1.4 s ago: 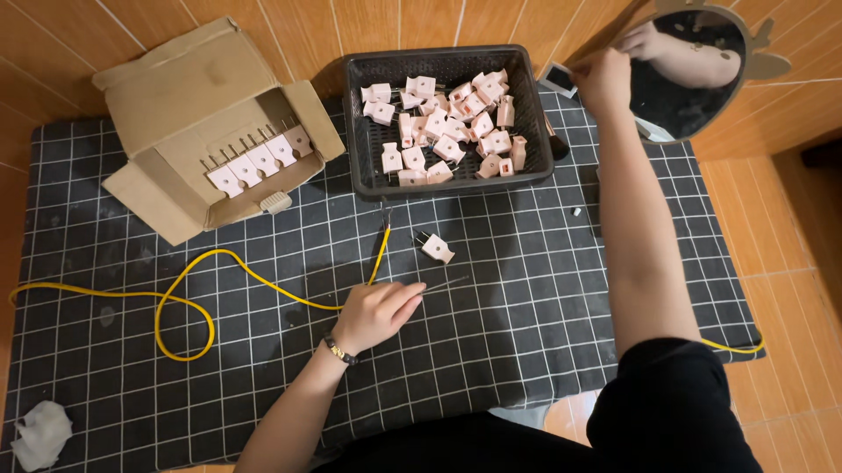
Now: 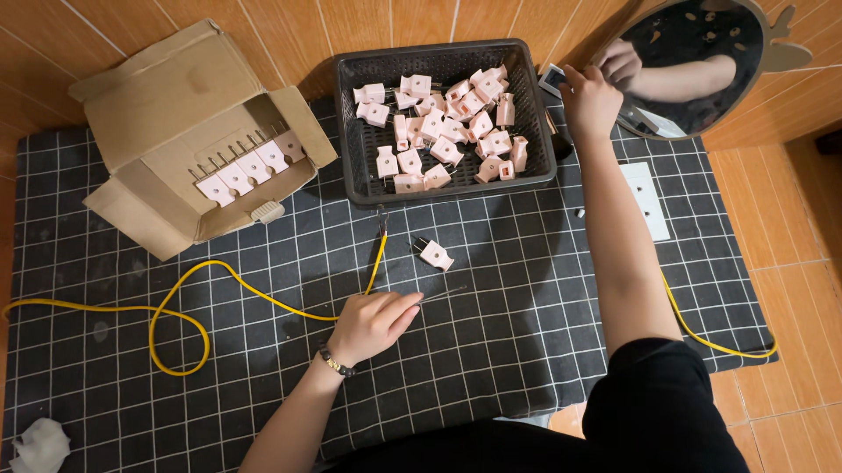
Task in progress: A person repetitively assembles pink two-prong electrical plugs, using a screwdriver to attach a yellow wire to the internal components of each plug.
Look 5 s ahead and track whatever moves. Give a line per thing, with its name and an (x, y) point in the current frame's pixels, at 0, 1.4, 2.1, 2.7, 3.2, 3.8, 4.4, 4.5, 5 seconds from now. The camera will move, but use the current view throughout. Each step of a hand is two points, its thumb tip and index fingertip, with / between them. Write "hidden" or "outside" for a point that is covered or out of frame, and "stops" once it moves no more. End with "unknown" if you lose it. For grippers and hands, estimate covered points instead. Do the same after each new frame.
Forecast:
yellow and blue screwdriver: (421, 301) (417, 301) (382, 287) (393, 274) (397, 271) (397, 269) stops
pink two-prong plug: (435, 255) (435, 255) (428, 258) (456, 237) (452, 230) (448, 229) (438, 225) stops
round tabletop mirror: (682, 67) (664, 68) stops
left hand: (414, 306)/(417, 298) (415, 308)/(420, 301) (395, 285)/(386, 275) (394, 282)/(392, 269) (393, 280)/(395, 266) (393, 279)/(392, 267) (384, 277)/(388, 265) (381, 276)/(385, 261) (378, 269)/(385, 260)
right hand: (557, 71)/(561, 59) (620, 95)/(603, 74) (410, 267)/(429, 238) (477, 216)/(455, 204) (471, 226)/(457, 198) (464, 229)/(450, 202) (450, 233)/(446, 210) (449, 233)/(448, 211) (445, 239)/(448, 216)

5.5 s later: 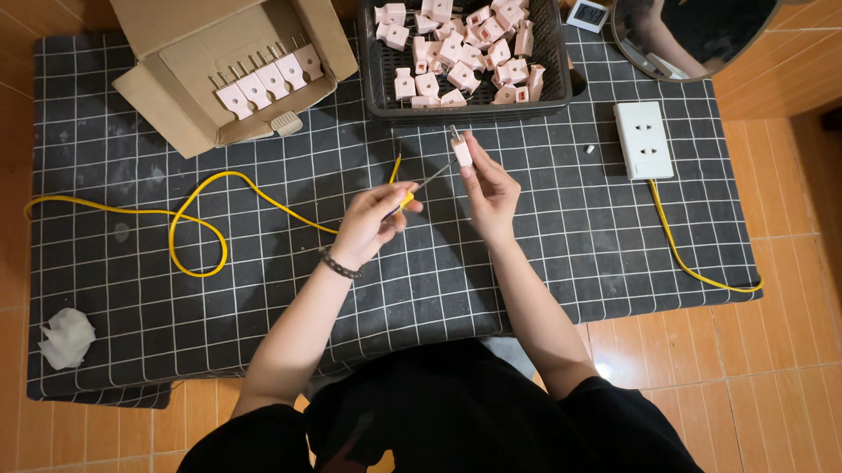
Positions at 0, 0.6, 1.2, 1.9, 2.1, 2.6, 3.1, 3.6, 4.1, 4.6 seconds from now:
yellow and blue screwdriver: (412, 193) (414, 188) (422, 201) hidden hidden hidden hidden hidden (452, 229) (442, 230)
pink two-prong plug: (462, 152) (459, 156) (487, 145) (247, 114) (203, 94) (206, 113) stops
left hand: (404, 196)/(415, 187) (409, 199)/(418, 185) (423, 206)/(432, 195) (437, 220)/(427, 228) (437, 223)/(425, 227) (413, 224)/(400, 228) (421, 223)/(401, 233) (437, 234)/(430, 240) (446, 232)/(458, 225) (440, 230)/(453, 226)
right hand: (460, 167)/(469, 142) (459, 168)/(467, 144) (494, 156)/(498, 131) (231, 124)/(239, 103) (185, 98)/(188, 78) (186, 99)/(175, 95) (207, 107)/(176, 83) (219, 118)/(212, 97) (384, 55)/(386, 54) (389, 71)/(401, 56)

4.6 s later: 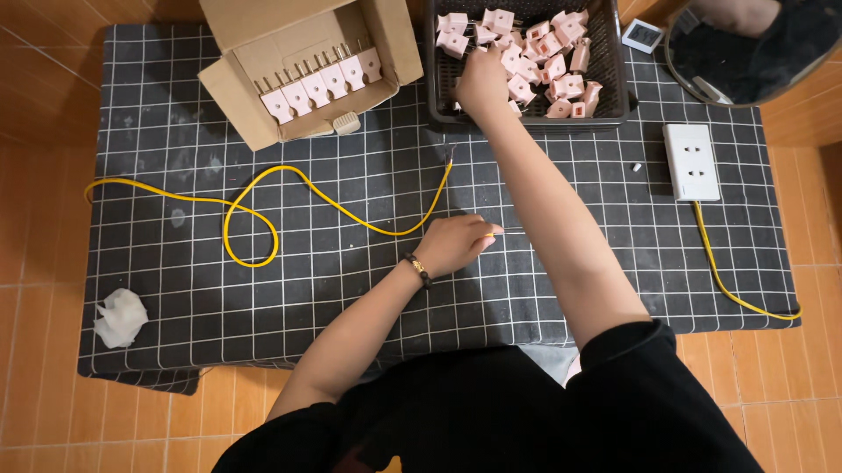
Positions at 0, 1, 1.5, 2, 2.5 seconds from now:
yellow and blue screwdriver: (495, 234) (498, 231) (493, 222) (481, 202) (477, 197)
pink two-prong plug: (465, 81) (473, 60) (552, 149) (523, 169) (519, 167)
left hand: (494, 234)/(505, 231) (500, 234)/(507, 228) (495, 227)/(504, 214) (478, 207)/(490, 191) (475, 203)/(485, 185)
right hand: (455, 76)/(470, 62) (461, 59)/(464, 46) (559, 139)/(565, 136) (522, 161)/(512, 151) (527, 164)/(512, 145)

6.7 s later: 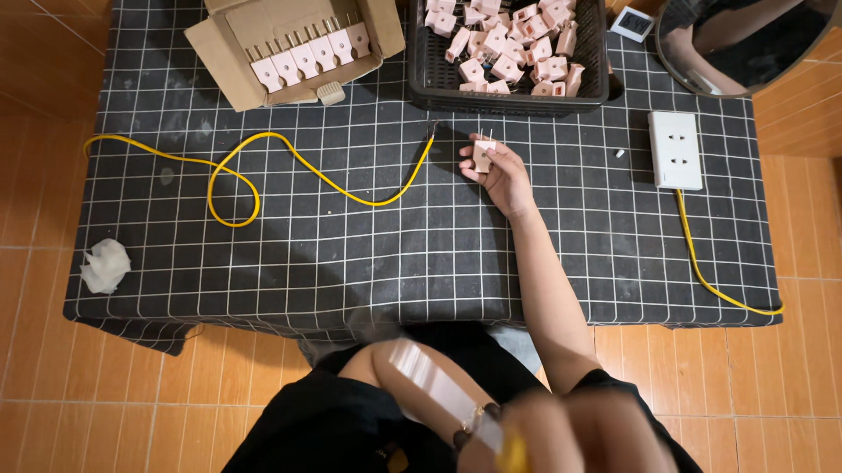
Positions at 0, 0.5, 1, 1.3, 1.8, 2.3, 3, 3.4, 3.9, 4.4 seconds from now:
yellow and blue screwdriver: (510, 449) (460, 161) (441, 159) (441, 152) (439, 152) (446, 158) (446, 156) (447, 158) (441, 160) (439, 156)
pink two-prong plug: (483, 155) (494, 149) (494, 144) (498, 149) (498, 146) (501, 147) stops
left hand: (496, 388)/(517, 404) (473, 169)/(464, 148) (451, 161)/(438, 147) (443, 153)/(438, 141) (436, 159)/(439, 146) (440, 164)/(444, 154) (438, 163)/(443, 152) (438, 163)/(446, 155) (427, 157)/(437, 154) (430, 162)/(439, 154)
right hand: (483, 143)/(465, 131) (503, 130)/(491, 111) (487, 142)/(489, 119) (499, 137)/(491, 121) (510, 141)/(492, 126) (511, 144)/(498, 127) (514, 147)/(491, 130) (511, 149)/(496, 131) (503, 152)/(498, 136) (499, 152)/(499, 131)

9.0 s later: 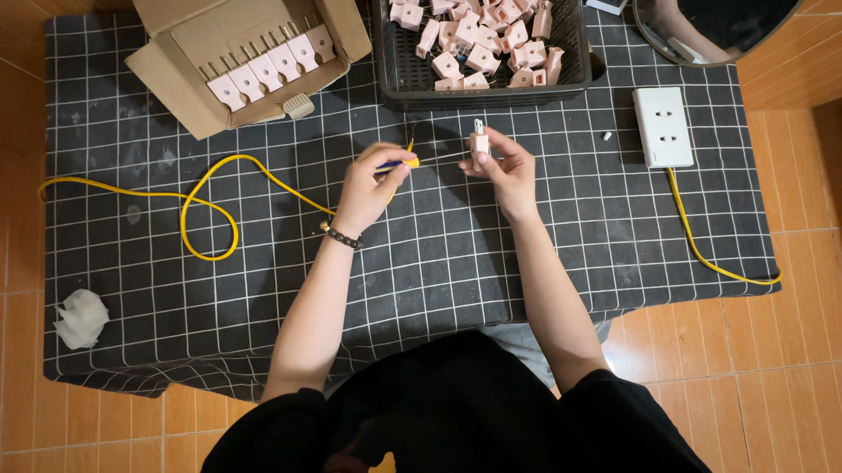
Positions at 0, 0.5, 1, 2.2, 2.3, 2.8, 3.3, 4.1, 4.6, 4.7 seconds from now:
pink two-prong plug: (479, 148) (473, 150) (482, 144) (480, 144) (481, 144) (476, 146) (478, 144) (490, 144) (503, 146) (508, 147)
right hand: (476, 151)/(479, 122) (472, 153)/(474, 125) (479, 148)/(482, 121) (474, 147)/(480, 118) (473, 147)/(479, 119) (466, 150)/(480, 121) (462, 150)/(484, 124) (493, 138)/(484, 124) (500, 137)/(511, 118) (503, 135)/(514, 116)

